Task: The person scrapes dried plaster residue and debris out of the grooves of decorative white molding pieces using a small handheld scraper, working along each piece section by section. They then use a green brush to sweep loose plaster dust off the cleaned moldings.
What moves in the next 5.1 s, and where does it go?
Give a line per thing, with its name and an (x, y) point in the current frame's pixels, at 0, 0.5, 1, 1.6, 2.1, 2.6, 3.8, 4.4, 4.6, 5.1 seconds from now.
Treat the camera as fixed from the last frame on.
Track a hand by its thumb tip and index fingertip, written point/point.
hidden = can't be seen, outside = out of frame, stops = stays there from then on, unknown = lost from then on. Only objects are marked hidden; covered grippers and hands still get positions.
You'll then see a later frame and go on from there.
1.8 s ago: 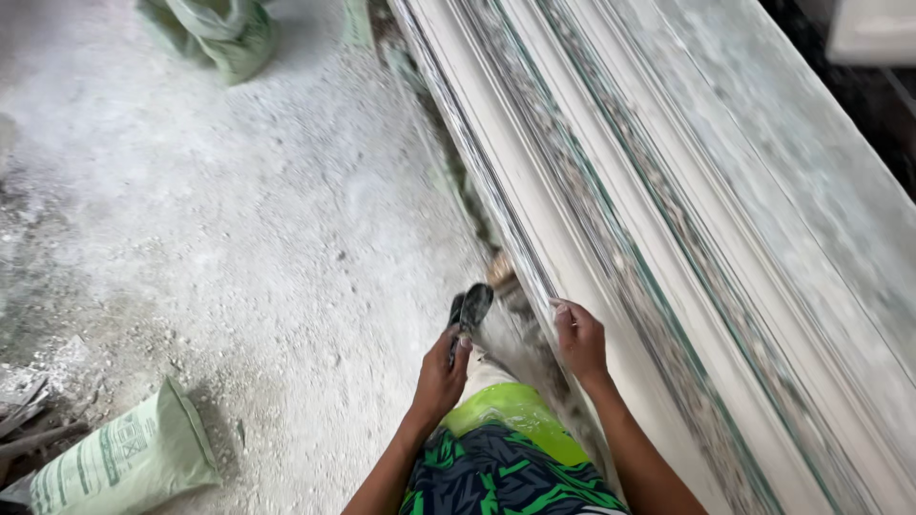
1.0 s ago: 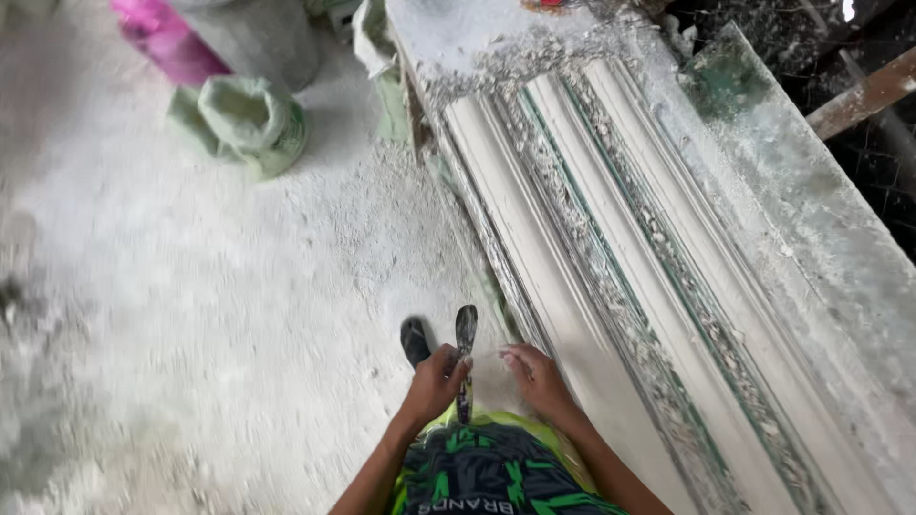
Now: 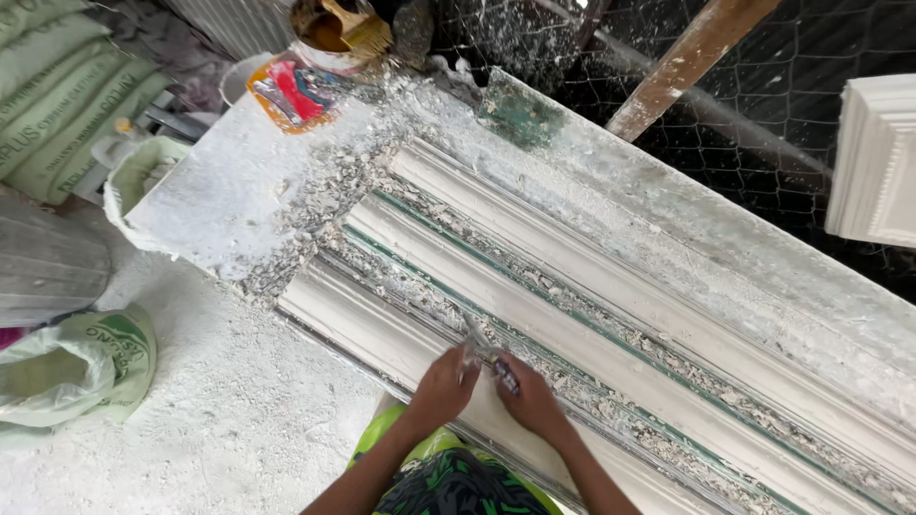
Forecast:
small metal scraper with purple handle: (487, 355) (484, 214) (497, 220) (500, 224) (490, 212) (452, 190) (482, 194) (441, 167) (476, 198) (449, 185)
left hand: (475, 363)/(471, 341) (466, 213)/(473, 194) (486, 226)/(487, 214) (472, 222)/(467, 226) (470, 212)/(469, 212) (433, 200)/(438, 194) (435, 226)/(444, 194) (428, 205)/(431, 185) (467, 218)/(469, 207) (438, 189)/(442, 178)
right hand: (496, 378)/(494, 351) (492, 236)/(494, 219) (511, 236)/(508, 221) (496, 223)/(490, 206) (493, 223)/(494, 205) (465, 207)/(461, 194) (485, 203)/(489, 214) (449, 173)/(450, 180) (489, 225)/(486, 223) (657, 400)/(676, 388)

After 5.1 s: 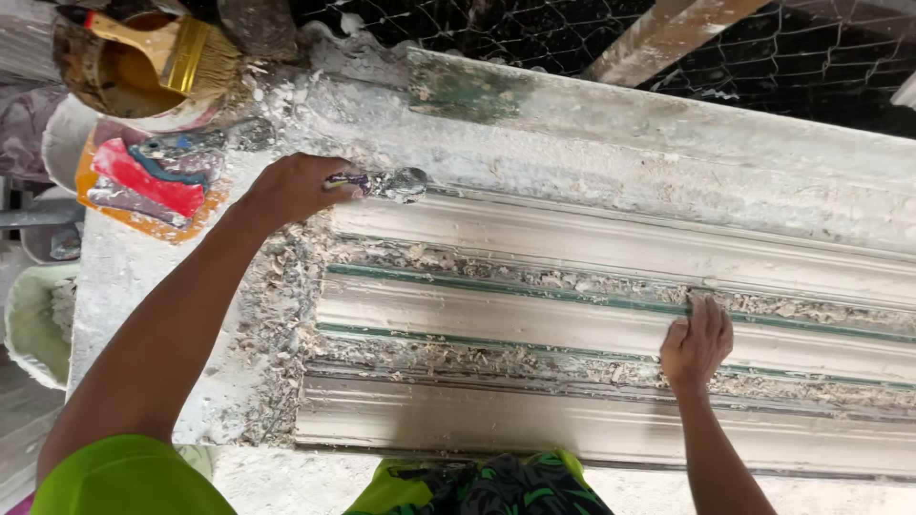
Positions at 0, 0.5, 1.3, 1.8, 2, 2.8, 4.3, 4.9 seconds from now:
small metal scraper with purple handle: (375, 182) (379, 175) (542, 207) (457, 199) (429, 195) (503, 210) (454, 181) (696, 216)
left hand: (364, 197)/(362, 174) (374, 188)/(378, 165) (505, 215)/(515, 201) (415, 208)/(442, 199) (397, 208)/(429, 197) (471, 218)/(493, 211) (456, 195)/(465, 172) (684, 219)/(674, 218)
right hand: (682, 316)/(696, 293) (667, 305)/(676, 279) (673, 306)/(678, 281) (670, 307)/(676, 282) (670, 305)/(676, 278) (669, 307)/(676, 280) (669, 306)/(673, 280) (662, 292)/(675, 264)

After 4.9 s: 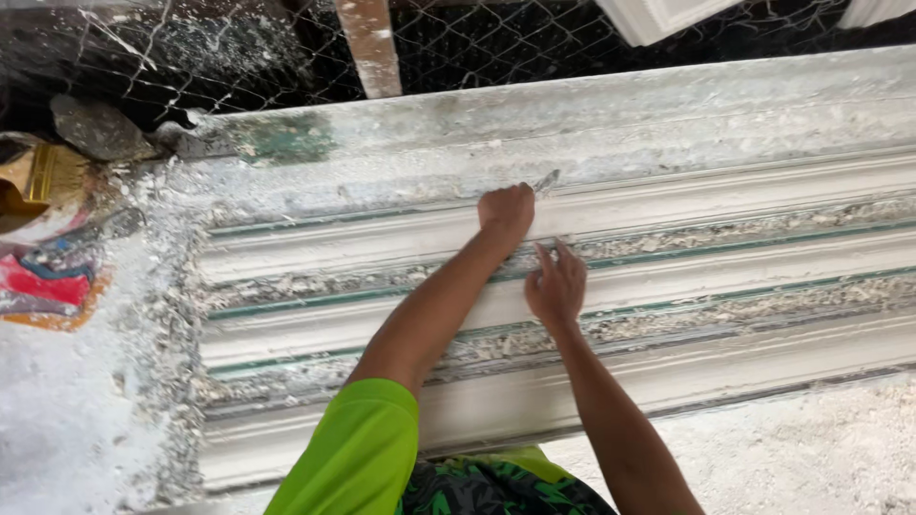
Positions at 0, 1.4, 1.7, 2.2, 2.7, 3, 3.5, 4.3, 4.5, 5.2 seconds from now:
small metal scraper with purple handle: (532, 192) (379, 226) (373, 235) (451, 229) (400, 213) (457, 212) (423, 215) (428, 211) (430, 215) (482, 212)
left hand: (521, 198)/(517, 199) (346, 239)/(369, 217) (350, 252)/(367, 228) (437, 260)/(440, 257) (386, 222)/(391, 204) (441, 222)/(444, 210) (413, 221)/(413, 216) (420, 216)/(427, 206) (412, 218)/(422, 208) (467, 218)/(461, 217)
right hand: (535, 268)/(538, 240) (619, 261)/(621, 241) (626, 266)/(625, 245) stops

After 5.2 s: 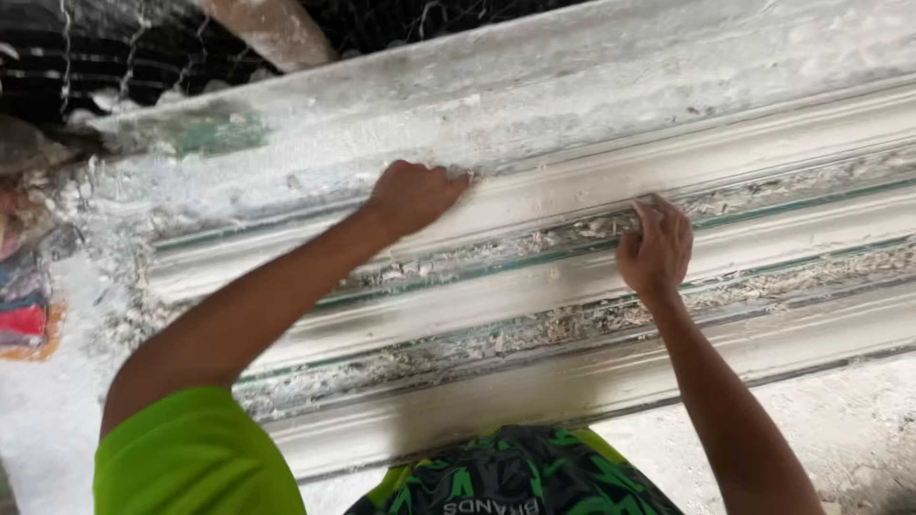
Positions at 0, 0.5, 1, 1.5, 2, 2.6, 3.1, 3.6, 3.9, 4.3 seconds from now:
small metal scraper with purple handle: (461, 177) (532, 158) (521, 154) (408, 184) (572, 153) (650, 143) (550, 164) (570, 134) (665, 110) (599, 124)
left hand: (444, 187)/(438, 183) (523, 164)/(503, 181) (510, 170)/(504, 161) (414, 195)/(417, 168) (561, 171)/(572, 157) (629, 155)/(625, 156) (534, 175)/(563, 163) (580, 136)/(567, 135) (660, 123)/(644, 95) (610, 133)/(597, 106)
right hand: (633, 231)/(638, 202) (635, 232)/(638, 202) (636, 230)/(640, 203) (637, 233)/(641, 204) (641, 232)/(642, 203) (636, 227)/(641, 198) (621, 228)/(633, 198) (672, 219)/(672, 190) (755, 193)/(760, 163) (753, 191)/(759, 161)

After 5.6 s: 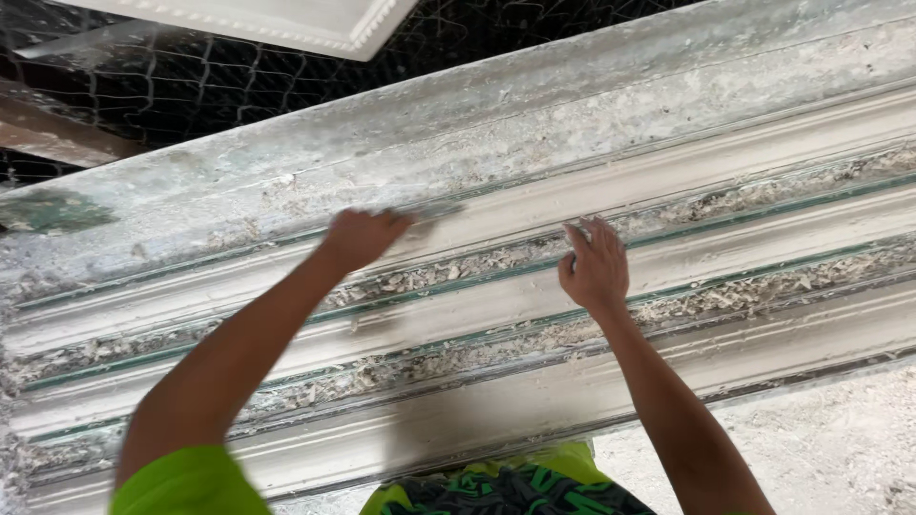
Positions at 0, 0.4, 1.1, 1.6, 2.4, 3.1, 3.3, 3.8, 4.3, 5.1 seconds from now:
small metal scraper with purple handle: (414, 217) (541, 176) (545, 172) (564, 160) (639, 141) (663, 137) (623, 151) (668, 155) (593, 171) (728, 131)
left hand: (402, 232)/(418, 217) (523, 181)/(525, 176) (532, 179)/(538, 162) (553, 167)/(542, 169) (610, 160)/(605, 164) (645, 147)/(638, 154) (604, 161)/(618, 153) (630, 171)/(638, 165) (578, 177)/(594, 169) (707, 136)/(708, 131)
right hand: (572, 252)/(569, 225) (578, 255)/(574, 228) (714, 214)/(712, 187) (716, 216)/(713, 187) (715, 217)/(721, 182) (717, 217)/(716, 191) (720, 217)/(717, 193) (713, 221)/(712, 196) (708, 223)/(709, 200) (689, 220)/(697, 191)

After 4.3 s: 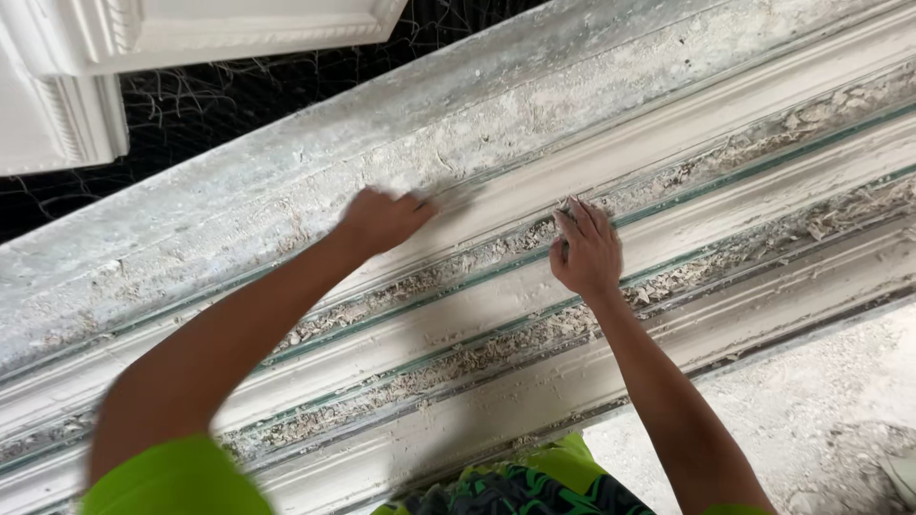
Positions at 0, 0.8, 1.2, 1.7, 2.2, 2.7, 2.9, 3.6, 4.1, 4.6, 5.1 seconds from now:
small metal scraper with purple handle: (434, 203) (558, 145) (468, 169) (550, 132) (508, 151) (493, 177) (476, 193) (586, 148) (535, 161) (712, 73) (551, 129)
left hand: (419, 212)/(436, 201) (537, 154)/(541, 147) (475, 181)/(469, 158) (547, 141)/(536, 131) (507, 163)/(500, 146) (475, 196)/(488, 176) (465, 210)/(482, 187) (577, 166)/(575, 153) (528, 175)/(537, 156) (707, 72)/(695, 70) (566, 130)/(545, 122)
right hand: (562, 238)/(560, 213) (542, 238)/(546, 207) (647, 196)/(644, 164) (699, 163)/(706, 127) (703, 165)/(712, 131) (705, 175)/(714, 136) (702, 181)/(715, 141) (697, 182)/(707, 141) (692, 179)/(703, 139) (679, 175)/(688, 136) (823, 110)/(828, 75)

